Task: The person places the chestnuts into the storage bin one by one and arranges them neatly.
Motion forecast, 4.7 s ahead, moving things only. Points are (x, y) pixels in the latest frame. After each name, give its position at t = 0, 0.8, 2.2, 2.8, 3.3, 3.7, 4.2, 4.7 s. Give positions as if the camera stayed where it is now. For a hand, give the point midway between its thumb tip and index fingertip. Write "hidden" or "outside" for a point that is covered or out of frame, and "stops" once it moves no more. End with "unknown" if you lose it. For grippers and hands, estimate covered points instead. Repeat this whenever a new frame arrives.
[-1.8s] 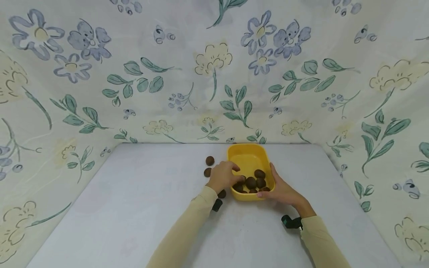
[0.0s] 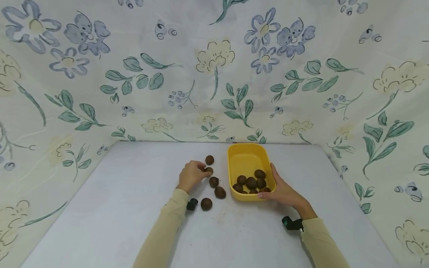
brown chestnut: (208, 171) (207, 170) (234, 169) (243, 180) (245, 184) (247, 186) stops
left hand: (198, 170) (197, 169) (222, 169) (230, 179) (234, 184) stops

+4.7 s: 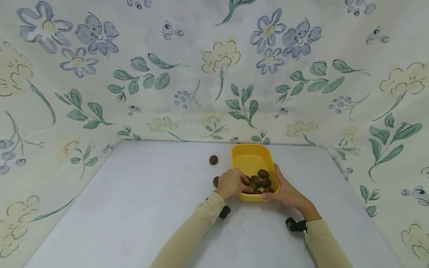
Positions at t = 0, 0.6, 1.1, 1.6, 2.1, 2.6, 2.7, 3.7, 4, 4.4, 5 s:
brown chestnut: (210, 203) (210, 203) (210, 203) (210, 203) (210, 203) (211, 203) (211, 203) (211, 201) (212, 198) (216, 187) (226, 169)
left hand: (239, 186) (239, 186) (223, 170) (201, 178) (200, 195) (201, 203) (201, 204) (200, 205) (202, 199) (206, 187) (216, 169)

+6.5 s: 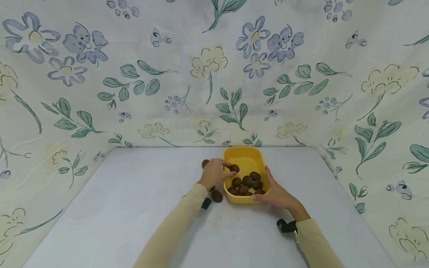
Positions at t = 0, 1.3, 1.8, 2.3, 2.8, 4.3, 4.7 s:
left hand: (223, 169) (226, 174) (226, 173) (210, 164) (200, 174) (201, 184) (201, 184)

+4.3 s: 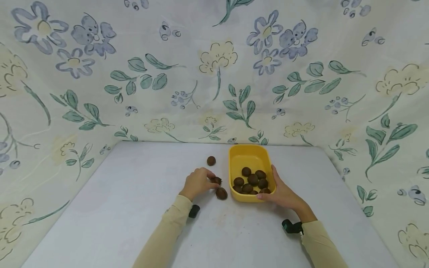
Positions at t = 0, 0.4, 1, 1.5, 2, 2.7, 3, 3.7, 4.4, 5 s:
brown chestnut: (217, 182) (216, 181) (212, 174) (216, 168) (224, 165) (233, 166) (237, 167) (241, 173) (243, 175) (243, 176)
left hand: (207, 181) (206, 181) (203, 175) (205, 169) (213, 165) (222, 165) (225, 166) (232, 172) (234, 175) (233, 176)

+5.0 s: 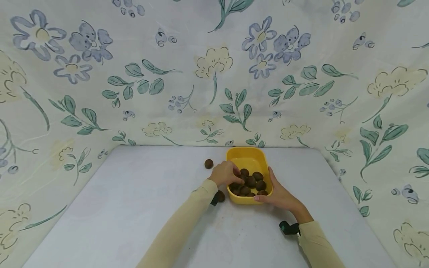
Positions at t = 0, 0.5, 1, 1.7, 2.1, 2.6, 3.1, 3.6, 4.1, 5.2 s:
brown chestnut: (220, 197) (220, 197) (220, 197) (220, 197) (220, 197) (219, 196) (221, 196) (218, 194) (212, 180) (224, 164)
left hand: (231, 178) (230, 179) (224, 168) (206, 183) (207, 192) (209, 195) (209, 196) (207, 194) (201, 181) (213, 164)

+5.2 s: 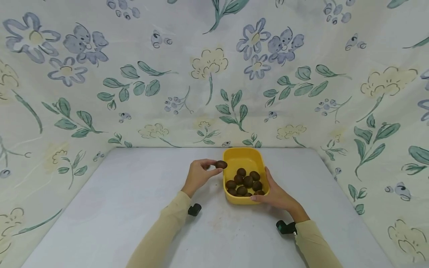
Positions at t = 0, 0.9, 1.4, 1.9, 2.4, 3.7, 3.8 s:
brown chestnut: (221, 165) (231, 169) (231, 172) (232, 174) (234, 176) stops
left hand: (209, 165) (220, 169) (221, 173) (220, 175) (224, 176) (195, 152) (195, 154)

